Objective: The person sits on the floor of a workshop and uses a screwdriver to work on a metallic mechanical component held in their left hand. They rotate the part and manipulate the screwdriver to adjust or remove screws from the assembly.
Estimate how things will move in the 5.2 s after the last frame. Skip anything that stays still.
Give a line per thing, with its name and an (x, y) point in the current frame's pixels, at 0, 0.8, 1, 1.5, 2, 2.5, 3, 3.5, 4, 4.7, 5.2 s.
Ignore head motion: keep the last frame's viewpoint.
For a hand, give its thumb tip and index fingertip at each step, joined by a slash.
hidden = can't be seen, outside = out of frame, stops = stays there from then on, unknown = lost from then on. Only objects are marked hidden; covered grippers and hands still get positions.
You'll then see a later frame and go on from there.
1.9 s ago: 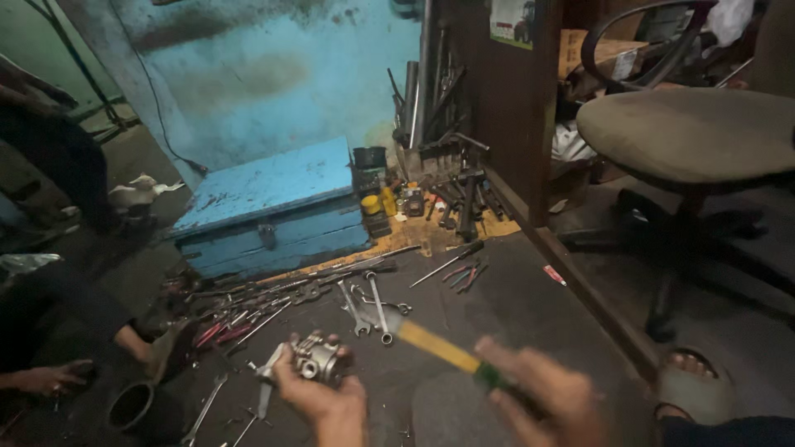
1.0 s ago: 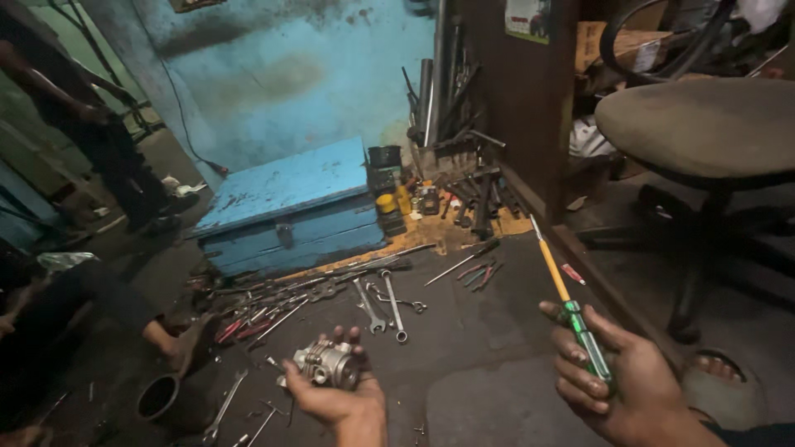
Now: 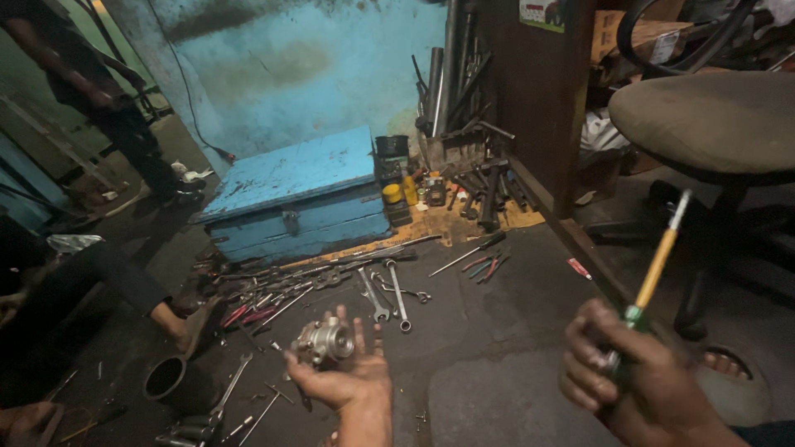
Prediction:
yellow screwdriver with green handle: (642, 300) (460, 396) (462, 392) (470, 392) (466, 391) (466, 394) (466, 392) (466, 396) (466, 395) (467, 358) (493, 361)
silver metal carburetor-like component: (323, 340) (369, 340) (372, 340) (377, 341) (374, 340) (376, 338) (376, 342) (375, 342) (380, 342) (359, 343) (373, 351)
left hand: (291, 352)/(321, 318) (352, 327)/(374, 315) (356, 326)/(377, 317) (360, 326)/(381, 318) (360, 327)/(380, 319) (356, 325)/(375, 317) (357, 328)/(379, 319) (357, 330)/(377, 320) (365, 332)/(381, 323) (336, 335)/(364, 322) (344, 356)/(376, 330)
right hand: (590, 309)/(580, 331) (486, 422)/(470, 397) (488, 422)/(475, 392) (494, 410)/(497, 399) (498, 403)/(498, 419) (498, 402)/(504, 405) (493, 414)/(514, 438) (490, 413)/(509, 424) (496, 416)/(509, 426) (537, 366)/(529, 354) (573, 353)/(551, 350)

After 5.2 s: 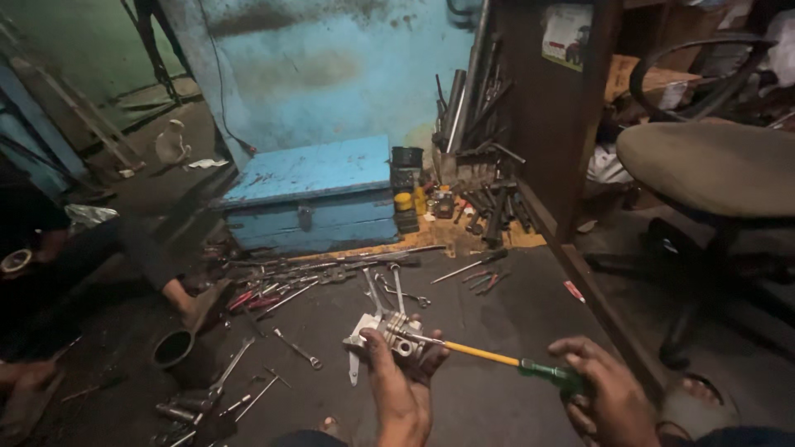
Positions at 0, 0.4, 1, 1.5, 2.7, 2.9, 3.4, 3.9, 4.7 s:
yellow screwdriver with green handle: (499, 359) (496, 363) (494, 378) (501, 390) (496, 390) (498, 389) (500, 383) (506, 384) (489, 401)
silver metal carburetor-like component: (391, 337) (394, 354) (392, 361) (393, 366) (390, 367) (391, 368) (395, 367) (397, 367) (391, 372)
left hand: (366, 338)/(394, 319) (370, 362)/(392, 341) (362, 355)/(392, 338) (379, 351)/(396, 345) (377, 354)/(393, 347) (378, 354)/(394, 347) (381, 354)/(397, 348) (386, 352)/(400, 348) (373, 357)/(392, 352)
right hand: (576, 357)/(554, 353) (581, 346)/(549, 360) (570, 382)/(547, 374) (570, 387)/(552, 394) (556, 397)/(550, 389) (551, 401)/(553, 391) (568, 386)/(557, 383) (565, 386)/(558, 372) (547, 393)/(535, 406)

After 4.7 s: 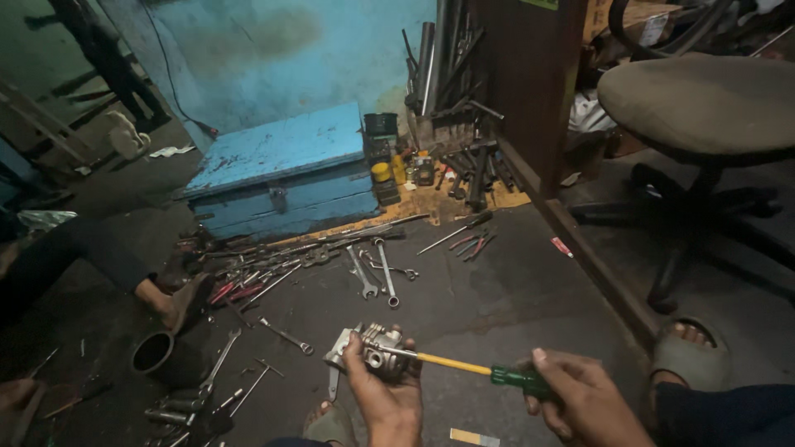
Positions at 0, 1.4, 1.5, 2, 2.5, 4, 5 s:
yellow screwdriver with green handle: (473, 369) (476, 396) (477, 397) (476, 402) (476, 402) (475, 406) (498, 356)
silver metal carburetor-like component: (371, 350) (381, 346) (383, 347) (383, 345) (383, 344) (381, 347) (459, 374)
left hand: (351, 337)/(371, 330) (366, 335)/(383, 328) (369, 334)/(386, 327) (369, 333)/(386, 329) (368, 333)/(386, 328) (368, 335)/(387, 329) (442, 356)/(465, 358)
right hand: (531, 355)/(520, 369) (499, 417)/(512, 419) (505, 410)/(511, 411) (502, 397)/(518, 426) (501, 398)/(512, 425) (511, 419)/(509, 404) (498, 399)/(494, 377)

